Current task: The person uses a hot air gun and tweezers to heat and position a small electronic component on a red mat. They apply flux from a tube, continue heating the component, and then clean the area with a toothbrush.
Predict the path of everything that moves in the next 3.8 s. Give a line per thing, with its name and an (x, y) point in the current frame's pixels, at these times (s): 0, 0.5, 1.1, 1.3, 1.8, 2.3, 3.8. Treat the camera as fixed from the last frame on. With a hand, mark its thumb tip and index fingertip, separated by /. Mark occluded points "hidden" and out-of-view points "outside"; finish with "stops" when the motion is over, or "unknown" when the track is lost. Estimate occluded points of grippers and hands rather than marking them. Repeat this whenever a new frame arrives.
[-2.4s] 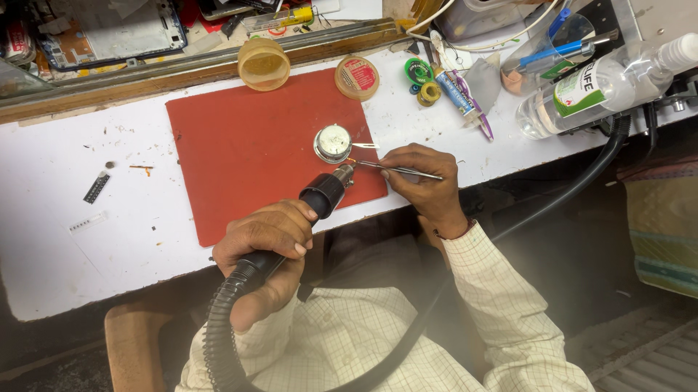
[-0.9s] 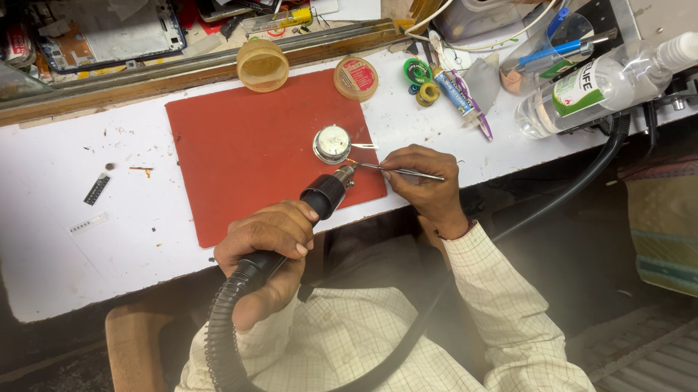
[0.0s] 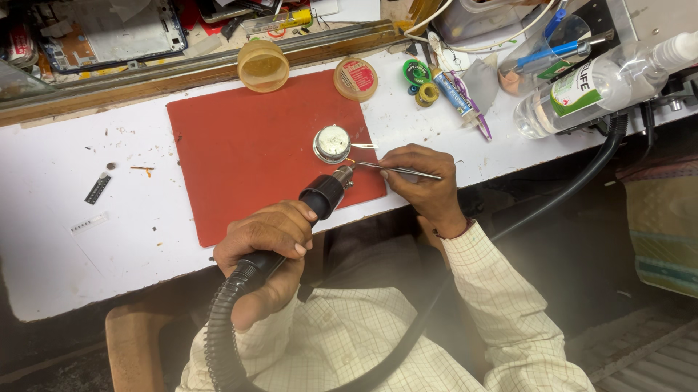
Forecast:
metal tweezers: (399, 170) (400, 171) (397, 172) (397, 172) (398, 177) (400, 174) (437, 154)
left hand: (230, 335)/(291, 253) (230, 333)/(292, 252) (227, 333)/(290, 250) (226, 334)/(290, 250) (230, 333)/(292, 251) (228, 333)/(291, 251) (229, 358)/(294, 264)
right hand: (385, 173)/(382, 162) (386, 172)/(383, 164) (385, 174)/(383, 163) (385, 175)/(383, 164) (383, 179)/(382, 169) (387, 175)/(385, 166) (421, 154)/(425, 140)

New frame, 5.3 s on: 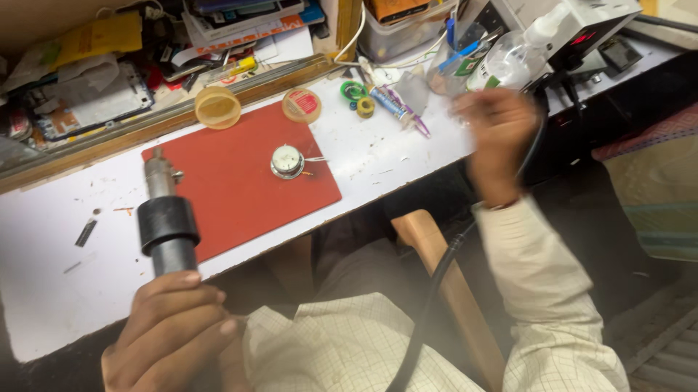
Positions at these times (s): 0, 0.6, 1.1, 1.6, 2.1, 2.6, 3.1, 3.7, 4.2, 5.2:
black hot air gun with hose: (171, 240) (245, 188) (689, 158) outside (622, 40) (615, 64) (583, 70) hidden hidden hidden
round white-topped metal weight: (287, 161) (287, 161) (287, 161) (287, 161) (287, 161) (285, 168) (280, 168) (270, 172) (223, 190) (221, 200)
small orange flex cable component: (308, 173) (308, 173) (308, 173) (308, 173) (308, 173) (308, 173) (308, 173) (308, 173) (308, 173) (271, 192)
left hand: (242, 317)/(223, 327) (349, 254)/(347, 246) (633, 273)/outside (313, 238)/(314, 210) (240, 227)/(232, 210) (291, 190)/(286, 145) (289, 184)/(281, 149) (281, 190)/(268, 153) (238, 206)/(217, 172) (237, 216)/(214, 181)
right hand: (466, 106)/(476, 102) (374, 166)/(362, 170) (649, 267)/(614, 257) outside (604, 53)/(614, 36) (599, 67)/(595, 67) (534, 122)/(541, 112) (299, 173)/(297, 164) (331, 164)/(330, 151) (275, 191)/(280, 185)

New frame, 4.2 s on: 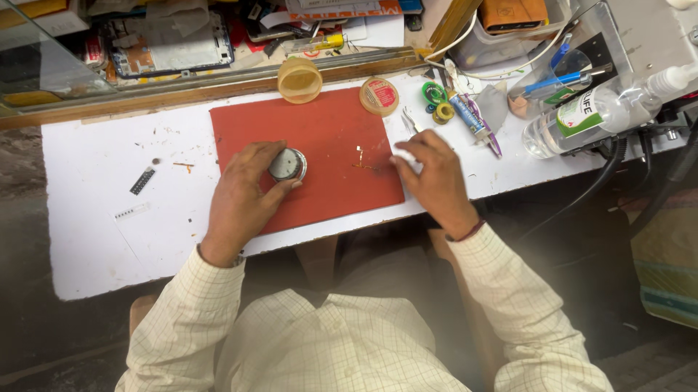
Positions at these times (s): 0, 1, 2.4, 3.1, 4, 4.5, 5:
round white-topped metal weight: (287, 166) (278, 177) (285, 178) (291, 178) (295, 178) (303, 173) (304, 174)
small orange flex cable component: (361, 166) (325, 175) stops
left hand: (297, 184)/(283, 145) (294, 195)/(279, 154) (298, 195)/(284, 155) (306, 196)/(294, 155) (310, 198)/(299, 155) stops
right hand: (394, 161)/(397, 147) (330, 175)/(336, 170) (373, 200)/(390, 178) (335, 182)/(333, 167) (418, 183)/(447, 164) (423, 196)/(452, 177) (490, 153)/(497, 150)

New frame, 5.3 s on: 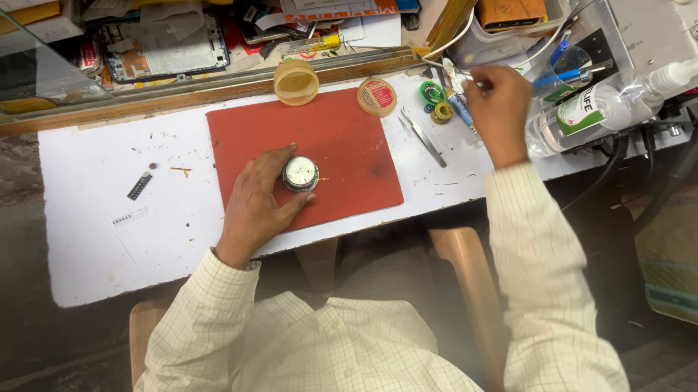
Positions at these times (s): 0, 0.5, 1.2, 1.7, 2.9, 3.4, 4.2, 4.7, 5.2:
purple and white toothbrush: (462, 89) (504, 17) hidden hidden (342, 207) (341, 208) (338, 216) (355, 223) (360, 213)
left hand: (314, 199)/(293, 148) (303, 184)/(288, 146) (299, 178)/(284, 148) (297, 180)/(286, 157) (325, 222)/(314, 179) stops
right hand: (466, 83)/(475, 74) (511, 39)/(516, 16) outside/(686, 47) unknown

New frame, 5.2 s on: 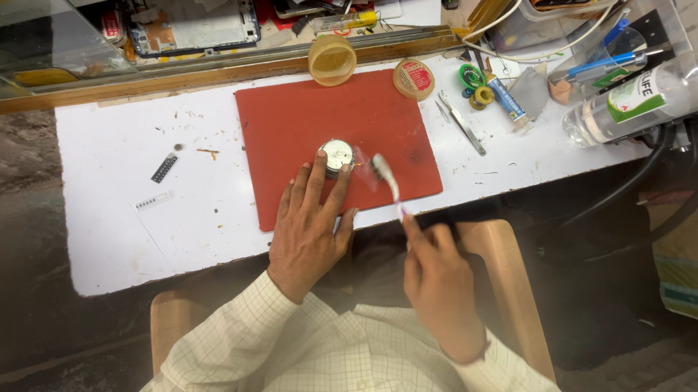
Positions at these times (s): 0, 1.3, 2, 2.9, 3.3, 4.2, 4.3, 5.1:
purple and white toothbrush: (397, 199) (448, 97) stops
right hand: (410, 249)/(405, 215) (369, 169)/(379, 169) (518, 173)/(519, 158) (424, 182)/(433, 142) (436, 176)/(441, 165) (416, 145)/(429, 132) (421, 143)/(431, 132) (491, 177)/(498, 168)

